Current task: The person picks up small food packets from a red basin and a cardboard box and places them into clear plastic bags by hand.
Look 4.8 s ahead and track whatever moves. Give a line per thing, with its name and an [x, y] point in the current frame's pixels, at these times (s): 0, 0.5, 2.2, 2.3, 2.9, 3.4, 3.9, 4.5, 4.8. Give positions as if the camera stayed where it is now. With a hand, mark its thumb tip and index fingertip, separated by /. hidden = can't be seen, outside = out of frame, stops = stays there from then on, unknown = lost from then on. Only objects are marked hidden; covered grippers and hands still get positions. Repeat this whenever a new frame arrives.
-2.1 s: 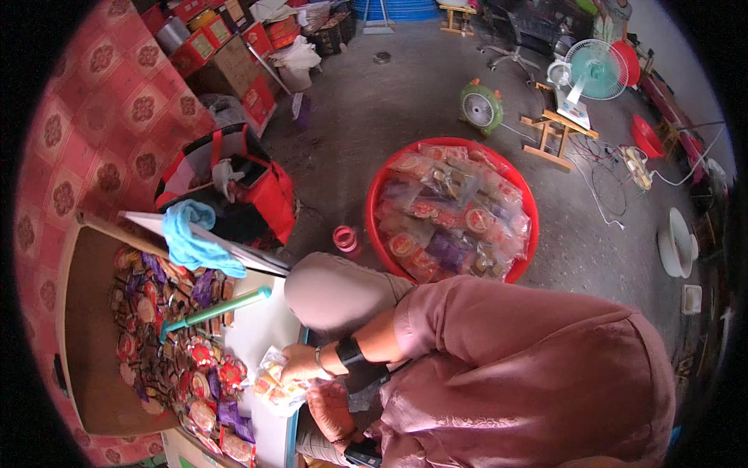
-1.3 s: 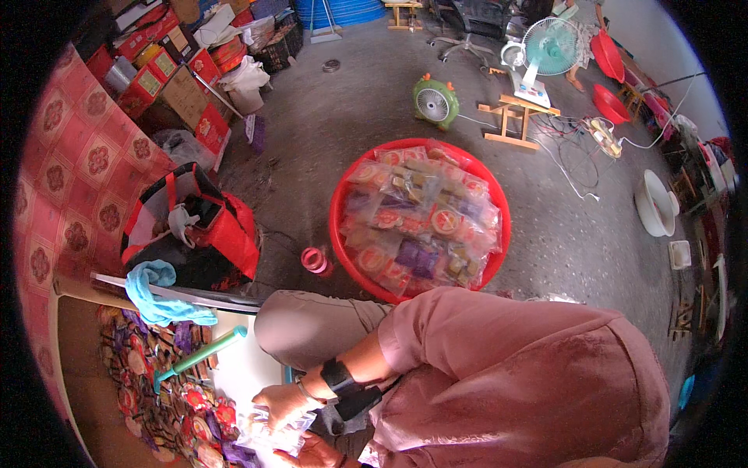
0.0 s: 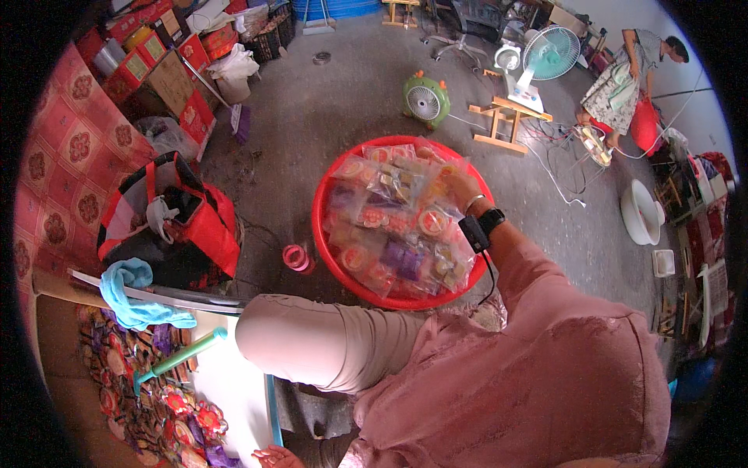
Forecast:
clear bag of orange snack packets: [439, 185] [416, 175] [372, 207] [372, 209] [359, 224] stops
left hand: [261, 462]/[254, 456] [261, 462]/[254, 456] [261, 460]/[262, 458] [261, 460]/[262, 458] [260, 459]/[258, 448] [265, 451]/[260, 442] [270, 443]/[260, 432] [284, 452]/[281, 443] outside
right hand: [438, 179]/[436, 175] [422, 176]/[416, 173] [392, 214]/[390, 213] [396, 219]/[396, 217] [419, 217]/[421, 216] [348, 195]/[345, 196] [179, 347]/[183, 347] [229, 402]/[228, 400] [231, 408]/[229, 404]

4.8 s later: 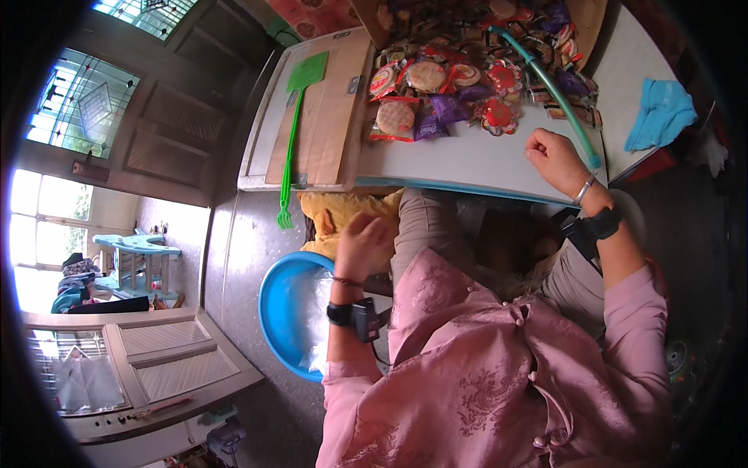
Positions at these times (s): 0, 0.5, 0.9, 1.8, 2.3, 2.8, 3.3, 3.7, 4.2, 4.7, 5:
clear plastic bag: hidden hidden hidden [321, 309] [334, 253] [489, 173] [520, 156] [525, 157] [542, 160] stops
left hand: [379, 220]/[383, 220] [330, 309]/[317, 312] [332, 311]/[328, 317] [319, 309]/[318, 315] [327, 264]/[331, 263] [445, 159]/[461, 168] [477, 180]/[483, 183] [488, 169]/[486, 171] [494, 159]/[493, 162] [493, 162]/[494, 168] [495, 164]/[496, 170]
right hand: [530, 151]/[532, 150] [529, 158]/[533, 157] [531, 159]/[535, 159] [531, 158]/[535, 160] [521, 168]/[524, 167] [506, 169]/[510, 163] [537, 139]/[543, 132] [536, 143]/[544, 130] [503, 179]/[503, 178] [506, 171]/[504, 174] [506, 173]/[504, 175]

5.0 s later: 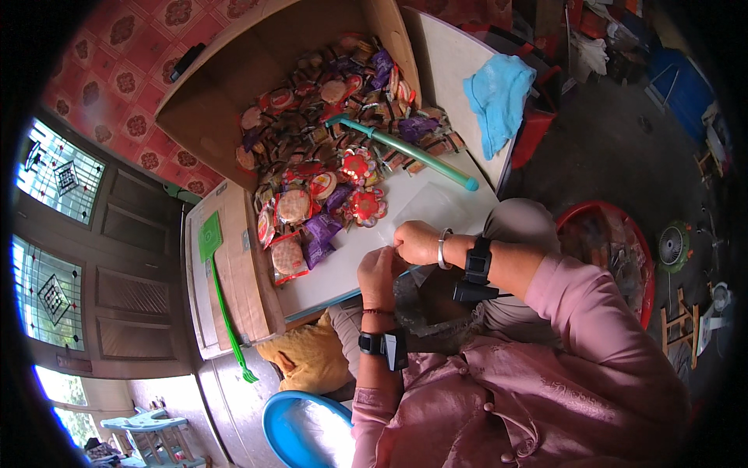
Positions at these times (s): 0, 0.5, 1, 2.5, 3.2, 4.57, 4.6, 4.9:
purple snack packet: [321, 228] [321, 228] [322, 228] [382, 255] stops
left hand: [385, 248]/[391, 250] [381, 254]/[389, 257] [334, 240]/[323, 238] [383, 268]/[372, 256] [398, 265]/[383, 251] [395, 266]/[389, 259] stops
right hand: [399, 249]/[399, 251] [398, 232]/[404, 231] [396, 233]/[401, 234] [395, 235]/[397, 236] [386, 247]/[389, 250] [400, 262]/[398, 258] stops

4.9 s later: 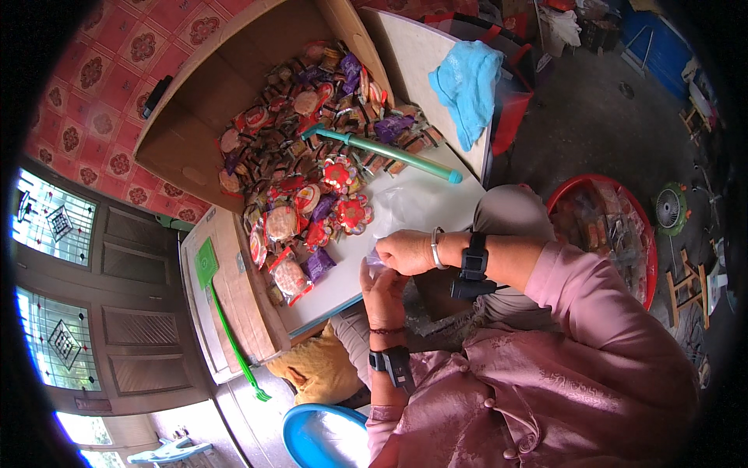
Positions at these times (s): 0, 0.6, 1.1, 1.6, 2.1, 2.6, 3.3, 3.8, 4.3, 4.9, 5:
clear plastic bag: [403, 218] [409, 214] [419, 213] [418, 214] [405, 214] [411, 209] [408, 208] stops
purple snack packet: [376, 257] [383, 255] [388, 254] [391, 247] [394, 241] [405, 228] [406, 217] [403, 214] [403, 212] [405, 206] [404, 203]
left hand: [386, 269]/[383, 260] [382, 259]/[390, 251] [391, 257]/[395, 254] [388, 258]/[389, 262] [384, 265]/[376, 262] [409, 264]/[402, 260] [411, 262]/[403, 258] [410, 261]/[401, 255] [407, 259]/[402, 256] [409, 251]/[405, 246] [411, 249]/[407, 244]
right hand: [391, 266]/[388, 260] [398, 267]/[396, 255] [401, 262]/[396, 252] [401, 264]/[396, 249] [408, 250]/[400, 242] [395, 258]/[394, 250] [387, 257]/[387, 248] stops

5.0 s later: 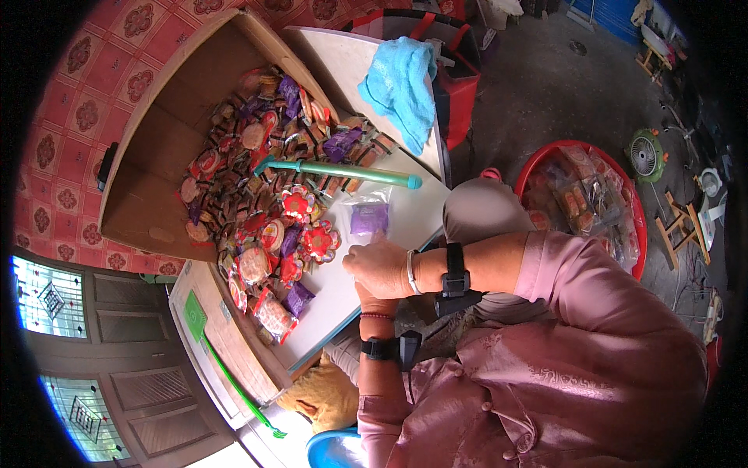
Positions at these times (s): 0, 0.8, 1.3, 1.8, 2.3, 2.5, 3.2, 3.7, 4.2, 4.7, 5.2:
clear plastic bag: [369, 221] [366, 221] [364, 228] [365, 227] [367, 228] [366, 228] [371, 233] [371, 236] [375, 243] [384, 249] [399, 256]
purple snack packet: [369, 219] [366, 216] [367, 218] [367, 218] [367, 218] [367, 218] [367, 220] [367, 224] [364, 232] [368, 237] [381, 259]
purple snack packet: [298, 298] [298, 298] [300, 292] [325, 297] [329, 299] [331, 302] [358, 295] [357, 291] [364, 282] [388, 268] [411, 270]
left hand: [388, 261]/[382, 256] [395, 267]/[386, 265] [318, 294]/[297, 288] [326, 296]/[309, 295] [333, 295]/[311, 295] [331, 306]/[316, 301] [360, 293]/[348, 280] [360, 285]/[351, 289] [369, 290]/[365, 293] [386, 288]/[390, 293] [429, 300]/[435, 301]
right hand: [362, 276]/[358, 269] [363, 271]/[364, 263] [361, 272]/[364, 264] [361, 273]/[364, 265] [364, 274]/[363, 266] [363, 275]/[365, 266] [370, 282]/[365, 274] [371, 289]/[368, 282] [383, 290]/[385, 280] [395, 299]/[402, 307] [410, 276]/[408, 272]

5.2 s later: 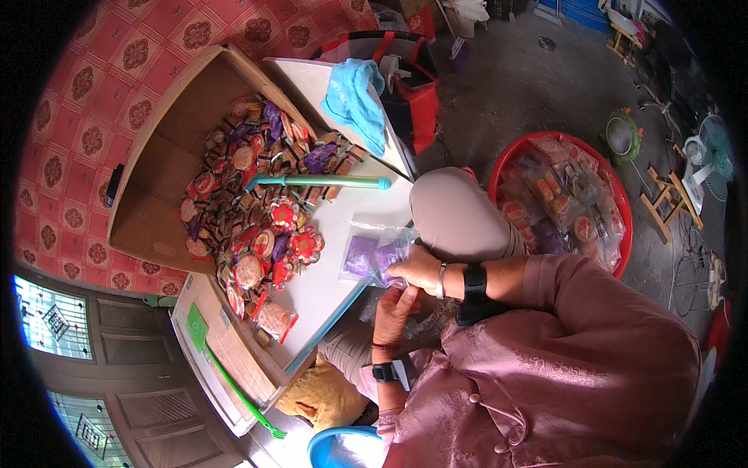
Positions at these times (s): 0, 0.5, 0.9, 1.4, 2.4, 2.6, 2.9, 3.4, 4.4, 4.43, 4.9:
clear plastic bag: [378, 252] [381, 273] [372, 270] [369, 271] [356, 271] [357, 267] [354, 270] [352, 273] [349, 263] [349, 262] [417, 166]
purple snack packet: [361, 255] [358, 281] [349, 280] [346, 285] [332, 280] [334, 278] [329, 284] [329, 285] [331, 270] [331, 267] [386, 158]
purple snack packet: [388, 262] [383, 285] [375, 274] [368, 277] [365, 274] [366, 268] [360, 272] [358, 272] [356, 270] [355, 269] [420, 183]
left hand: [408, 289]/[416, 291] [348, 287]/[359, 273] [346, 290]/[356, 273] [354, 290]/[359, 279] [335, 294]/[349, 271] [337, 293]/[351, 273] [346, 292]/[349, 278] [355, 294]/[351, 282] [351, 293]/[358, 280] [350, 293]/[358, 280] [350, 280]/[362, 273]
right hand: [389, 269]/[388, 267] [380, 284]/[377, 281] [381, 275]/[376, 266] [379, 278]/[376, 271] [375, 278]/[377, 272] [376, 271]/[381, 269] [376, 279]/[378, 270] [376, 287]/[380, 279] [364, 268]/[360, 263] [365, 268]/[361, 263] [435, 178]/[430, 183]

